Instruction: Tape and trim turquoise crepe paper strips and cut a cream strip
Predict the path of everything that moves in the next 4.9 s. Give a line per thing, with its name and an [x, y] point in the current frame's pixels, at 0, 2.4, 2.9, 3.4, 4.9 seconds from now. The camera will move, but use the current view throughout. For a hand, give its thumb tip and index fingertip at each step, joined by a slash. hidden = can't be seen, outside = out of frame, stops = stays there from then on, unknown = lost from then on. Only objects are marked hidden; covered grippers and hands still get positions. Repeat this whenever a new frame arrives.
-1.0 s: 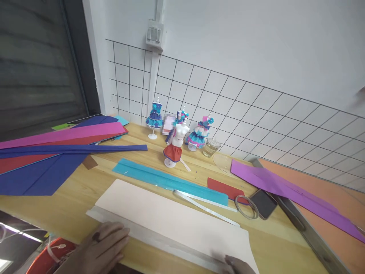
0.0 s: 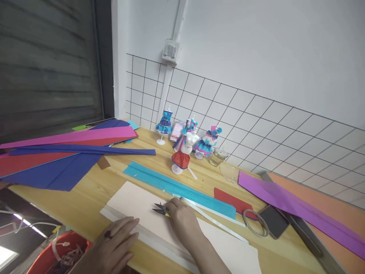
cream crepe paper sheet: [170, 231] [160, 243] [165, 231] [273, 232] [248, 222]
yellow and black scissors: [164, 211] [186, 255] [214, 260] [308, 208] [284, 241]
right hand: [173, 210]/[163, 207] [190, 244]/[183, 242] [232, 253]/[215, 245] [285, 204]/[293, 217] [279, 232]/[264, 236]

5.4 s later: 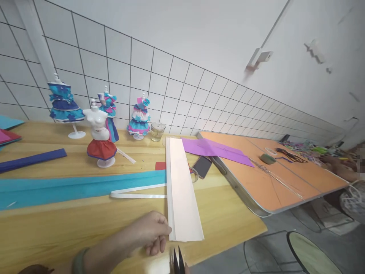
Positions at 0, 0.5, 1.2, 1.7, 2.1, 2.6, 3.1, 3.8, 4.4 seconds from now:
yellow and black scissors: hidden hidden [171, 259] [171, 258] [171, 256] [171, 255] [172, 255] [172, 251] [171, 250]
left hand: [172, 233]/[166, 236] [172, 240]/[165, 246] [168, 243]/[166, 254] [167, 243]/[167, 254] [168, 243]/[168, 251] [166, 242]/[168, 250] [168, 240]/[168, 250] [165, 241]/[166, 247] [167, 237]/[164, 244]

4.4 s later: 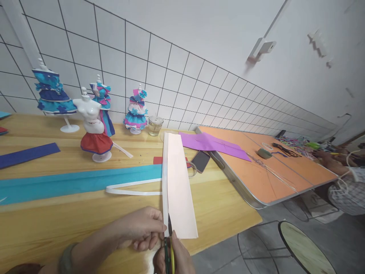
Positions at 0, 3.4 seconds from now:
left hand: [165, 230]/[162, 237] [159, 216]/[156, 218]
right hand: [171, 231]/[165, 267] [171, 226]/[155, 251]

